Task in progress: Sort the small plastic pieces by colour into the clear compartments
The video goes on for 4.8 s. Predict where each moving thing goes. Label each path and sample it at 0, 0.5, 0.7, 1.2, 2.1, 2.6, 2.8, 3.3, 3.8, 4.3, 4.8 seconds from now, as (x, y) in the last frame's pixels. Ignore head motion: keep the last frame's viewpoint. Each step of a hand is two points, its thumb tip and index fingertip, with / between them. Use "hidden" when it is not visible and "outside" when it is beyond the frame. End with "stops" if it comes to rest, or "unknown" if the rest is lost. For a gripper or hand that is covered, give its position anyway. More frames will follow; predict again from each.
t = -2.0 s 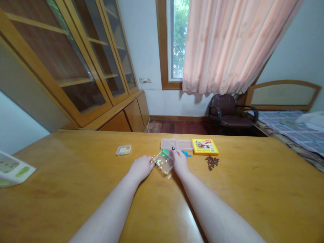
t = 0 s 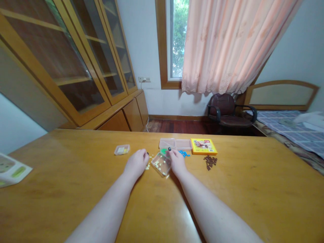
left hand: (146, 155)/(146, 159) (146, 154)/(145, 154) (148, 156)/(148, 154) (148, 158)/(149, 159) (152, 159)/(157, 157) (152, 160)/(155, 161) (152, 159)/(154, 161) stops

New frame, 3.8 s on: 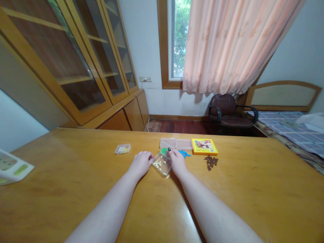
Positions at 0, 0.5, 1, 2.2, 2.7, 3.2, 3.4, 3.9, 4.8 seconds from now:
left hand: (152, 159)/(152, 160) (152, 159)/(152, 161) (152, 159)/(153, 160) (149, 156)/(150, 157) (153, 155)/(153, 151) (150, 161)/(145, 161) (151, 160)/(149, 162) stops

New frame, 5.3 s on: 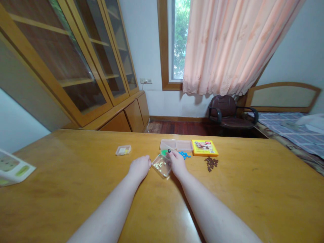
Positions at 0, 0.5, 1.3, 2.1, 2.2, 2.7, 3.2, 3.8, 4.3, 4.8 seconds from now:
left hand: (149, 160)/(148, 164) (149, 157)/(147, 160) (147, 157)/(146, 159) (155, 162)/(151, 151) (154, 161)/(154, 153) (149, 163)/(150, 164) (149, 160)/(149, 162) (153, 163)/(153, 163) stops
right hand: (169, 152)/(166, 155) (169, 152)/(166, 155) (169, 151)/(166, 155) (173, 149)/(170, 152) (174, 149)/(170, 151) (173, 148)/(169, 152) (171, 150)/(169, 154) (174, 148)/(171, 152) (171, 151)/(168, 155) (171, 151)/(168, 154)

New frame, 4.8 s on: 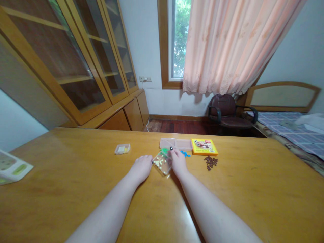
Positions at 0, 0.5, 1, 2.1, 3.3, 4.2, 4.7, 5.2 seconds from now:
left hand: (152, 161)/(151, 164) (151, 161)/(151, 164) (152, 161)/(152, 164) (151, 160)/(151, 163) (144, 159)/(142, 159) (152, 160)/(150, 162) (152, 155)/(154, 154) (160, 170)/(149, 160)
right hand: (171, 150)/(168, 153) (171, 150)/(168, 153) (171, 150)/(168, 153) (170, 150)/(167, 154) (171, 150)/(168, 153) (172, 148)/(169, 152) (170, 150)/(167, 153) (177, 147)/(173, 150)

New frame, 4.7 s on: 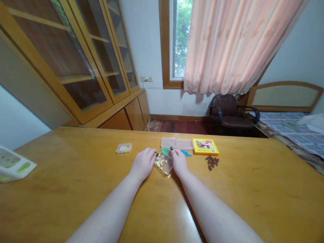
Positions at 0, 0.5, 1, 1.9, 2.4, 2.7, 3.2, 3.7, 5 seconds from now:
left hand: (154, 154)/(155, 153) (161, 170)/(150, 159) (149, 157)/(151, 154) (154, 158)/(152, 160) (148, 152)/(149, 157) (148, 153)/(147, 155) (153, 159)/(149, 161) (153, 158)/(150, 160) (146, 159)/(140, 165)
right hand: (171, 150)/(168, 153) (178, 146)/(174, 149) (178, 145)/(174, 149) (175, 148)/(172, 150) (172, 149)/(169, 152) (172, 149)/(169, 152) (173, 148)/(171, 151) stops

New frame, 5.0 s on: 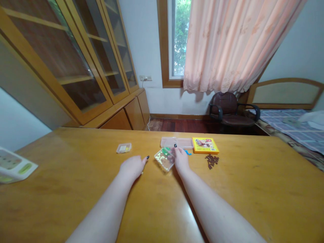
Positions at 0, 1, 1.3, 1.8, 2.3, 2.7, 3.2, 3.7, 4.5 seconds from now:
clear plastic box with hinged lid: (165, 159) (165, 161) (165, 159) (163, 159) (161, 156) (160, 158) (159, 156) (148, 149) (140, 145)
small pale yellow plastic pieces: hidden (159, 162) (159, 160) (157, 159) (162, 156) (161, 154) (160, 152) (148, 147) (140, 144)
left hand: (147, 158)/(141, 164) (154, 157)/(155, 156) (162, 165)/(155, 144) (162, 166)/(154, 142) (162, 162)/(152, 141) (161, 163)/(156, 144) (161, 161)/(155, 150) (149, 153)/(145, 146) (157, 157)/(156, 147)
right hand: (174, 147)/(171, 149) (172, 148)/(169, 151) (174, 146)/(170, 150) (174, 146)/(169, 149) (175, 151)/(163, 148) (163, 156)/(160, 150) (165, 152)/(163, 147) (168, 149)/(164, 151) (161, 157)/(162, 166)

